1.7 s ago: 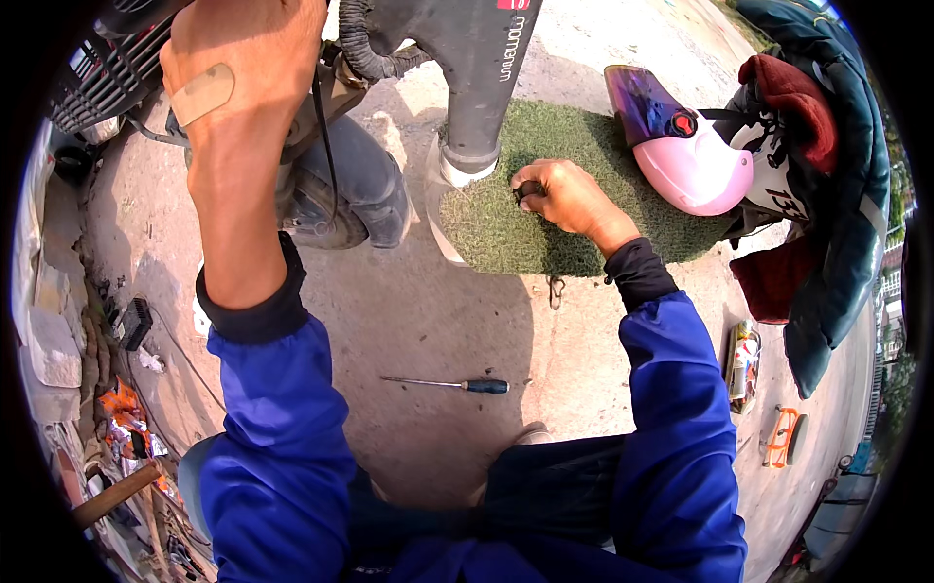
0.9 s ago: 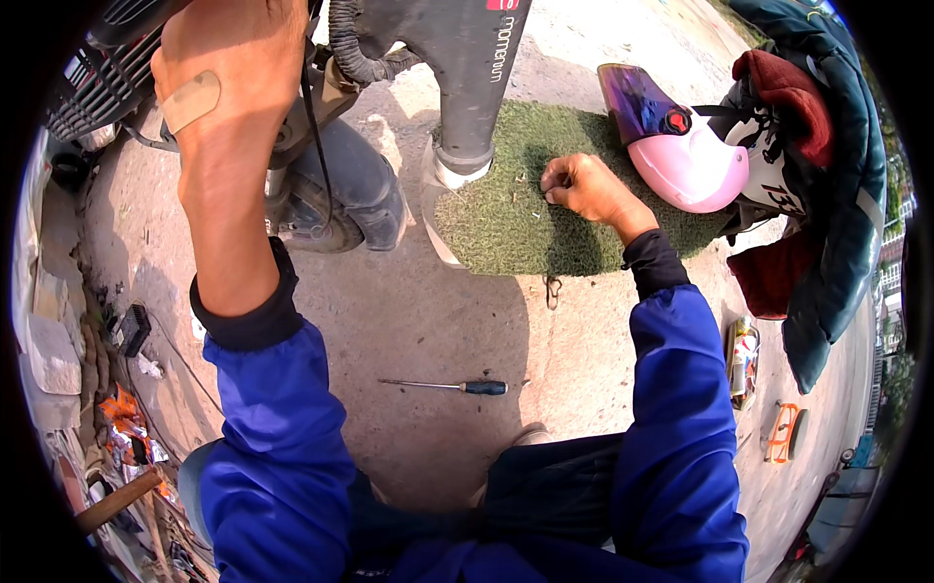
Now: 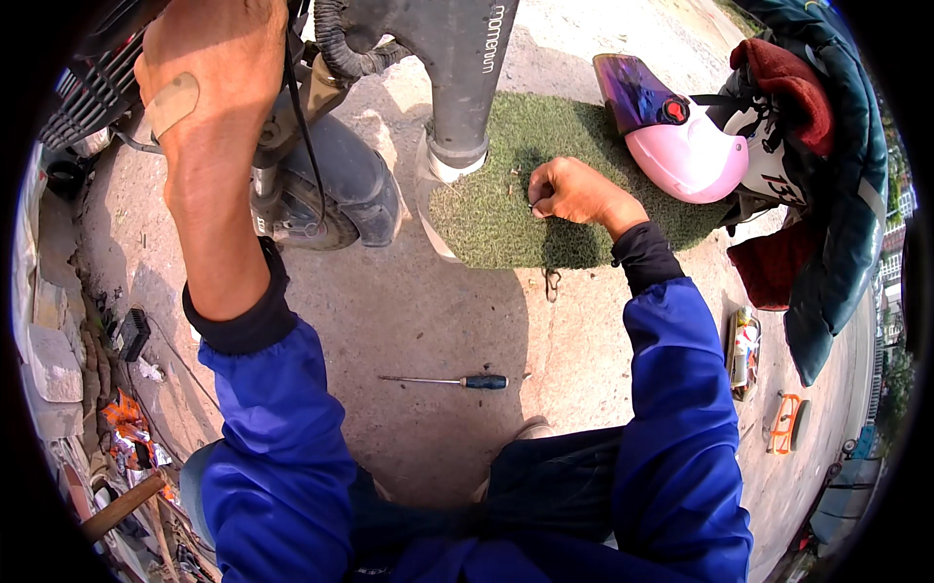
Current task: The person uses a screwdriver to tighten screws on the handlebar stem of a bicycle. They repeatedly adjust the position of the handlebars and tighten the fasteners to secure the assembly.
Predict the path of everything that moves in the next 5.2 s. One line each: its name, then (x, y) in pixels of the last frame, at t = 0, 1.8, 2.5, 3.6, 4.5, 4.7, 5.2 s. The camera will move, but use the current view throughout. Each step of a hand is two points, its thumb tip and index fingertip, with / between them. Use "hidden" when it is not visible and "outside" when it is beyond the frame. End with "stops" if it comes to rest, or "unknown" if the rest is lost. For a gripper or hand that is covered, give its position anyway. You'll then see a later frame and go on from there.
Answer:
right hand: (542, 212)/(541, 204) (542, 181)/(547, 174) (585, 39)/(587, 42) outside unknown

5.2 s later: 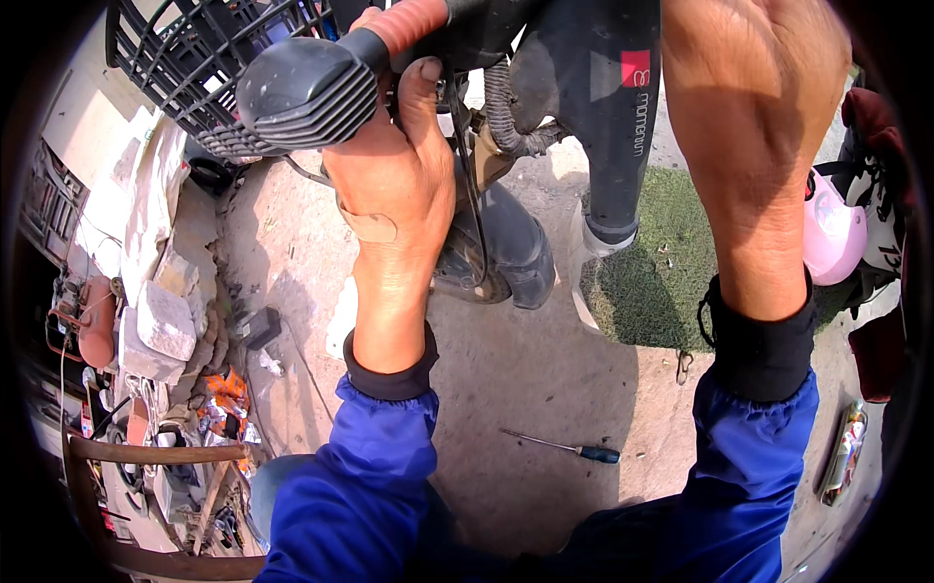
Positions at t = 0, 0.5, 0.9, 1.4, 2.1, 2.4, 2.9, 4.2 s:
black plastic fairing panel with turn signal: (423, 17) (600, 87) (609, 75) (735, 57) (679, 83) (684, 80) (650, 68) outside
left hand: (431, 62)/(389, 24) (492, 142)/(469, 100) (455, 140)/(453, 94) (502, 145)/(472, 98) (535, 156)/(528, 103) (536, 149)/(531, 84) (498, 124)/(508, 75) (386, 137)/(335, 93)

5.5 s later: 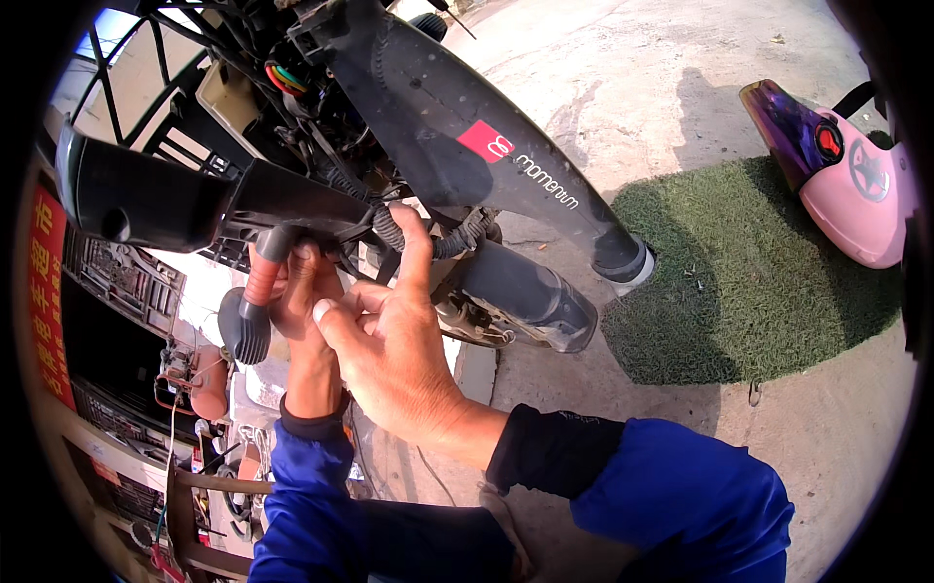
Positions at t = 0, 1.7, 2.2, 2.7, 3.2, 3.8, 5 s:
black plastic fairing panel with turn signal: (233, 204) (441, 180) (409, 176) (441, 132) (454, 132) (463, 133) (475, 134)
left hand: (305, 245)/(289, 234) (377, 258)/(339, 244) (421, 283)/(358, 236) (432, 221)/(456, 197) (418, 170)/(436, 154) (430, 167)/(445, 163) (439, 148)/(457, 143)
right hand: (335, 306)/(398, 219) (412, 309)/(414, 187) (405, 143)/(459, 66) (361, 94)/(422, 61) (365, 136)/(425, 83) (366, 156)/(447, 71) (391, 175)/(457, 48)

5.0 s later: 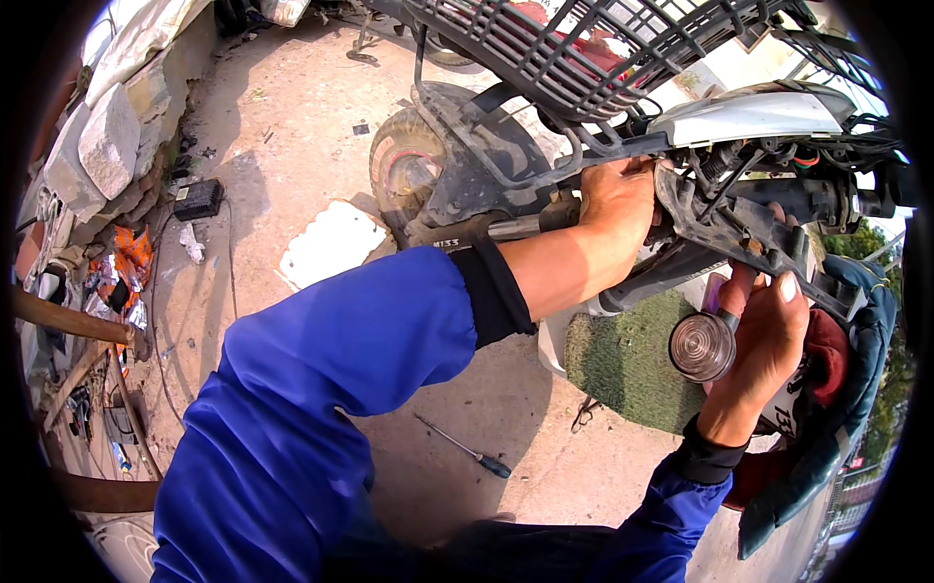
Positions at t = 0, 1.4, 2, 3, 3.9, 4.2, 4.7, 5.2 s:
black plastic fairing panel with turn signal: (744, 240) (742, 231) (747, 231) (780, 169) (714, 84) (721, 91) (700, 95) (709, 95)
left hand: (666, 158)/(671, 168) (647, 152)/(650, 158) (661, 162)/(658, 160) (664, 181)/(725, 130) (689, 142)/(683, 85) (703, 149)/(696, 84) (735, 165)/(724, 121) (713, 146)/(727, 125)
right hand: (781, 275)/(780, 221) (786, 260)/(775, 210) (781, 253)/(770, 214) (750, 168)/(764, 165) (681, 194)/(776, 211) (683, 196)/(797, 216) (664, 208)/(789, 237) (653, 207)/(790, 220)

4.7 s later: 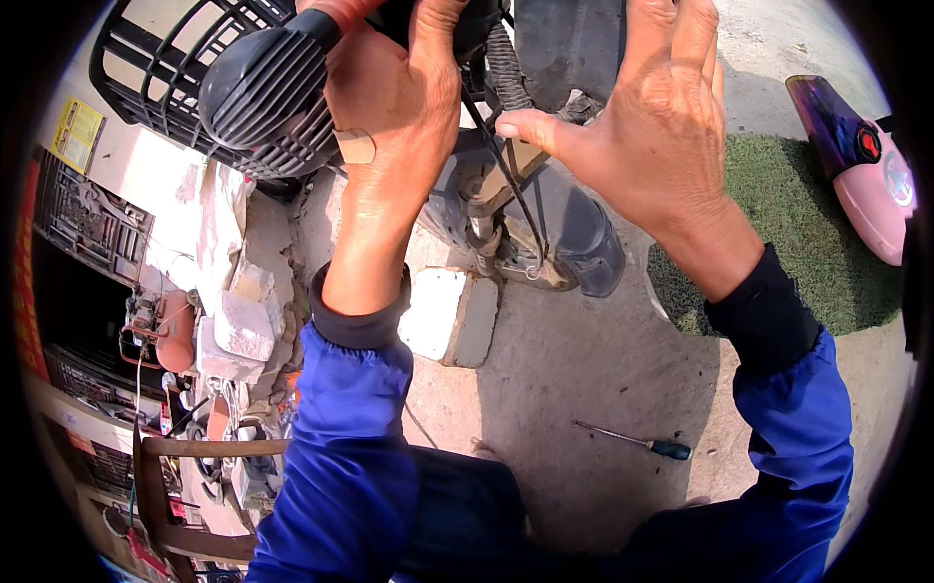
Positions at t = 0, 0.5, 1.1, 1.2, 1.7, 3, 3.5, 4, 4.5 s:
black plastic fairing panel with turn signal: (350, 15) outside outside outside outside outside outside outside outside
left hand: outside outside outside outside outside outside (469, 7)/outside (475, 4)/outside (482, 10)/outside
right hand: (565, 79)/outside (544, 94)/outside (557, 107)/outside (533, 107)/outside unknown

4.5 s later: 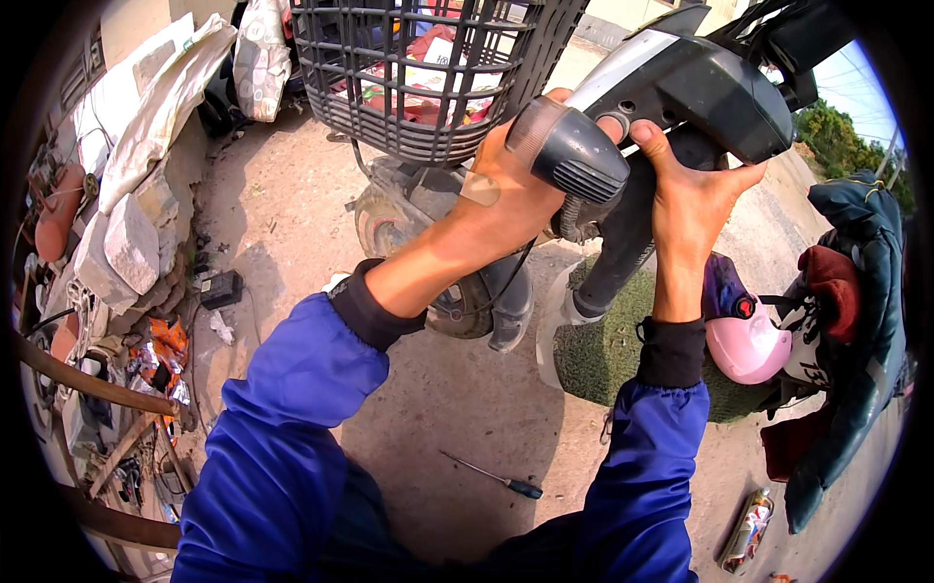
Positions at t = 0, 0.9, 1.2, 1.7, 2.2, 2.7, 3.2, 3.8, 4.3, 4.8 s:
black plastic fairing panel with turn signal: (679, 99) (614, 120) (583, 115) (660, 109) (672, 92) (676, 93) (682, 100) (521, 130) (520, 128) (556, 130)
small metal screw: hidden hidden hidden hidden hidden hidden hidden (621, 343) (622, 337) (639, 323)
left hand: (595, 155)/(609, 124) (578, 136)/(586, 108) (583, 134)/(558, 88) (574, 141)/(597, 119) (597, 150)/(608, 124) (608, 142)/(603, 125) (609, 146)/(598, 128) (601, 130)/(602, 115) (601, 132)/(603, 116) (607, 136)/(603, 116)
right hand: (632, 116)/(733, 121) (657, 103)/(783, 115) (664, 102)/(769, 105) (654, 108)/(777, 114) (630, 117)/(771, 139) (628, 116)/(770, 139) (709, 175)/(776, 164) (628, 351)/(629, 344) (627, 339)/(630, 338) (637, 323)/(640, 321)

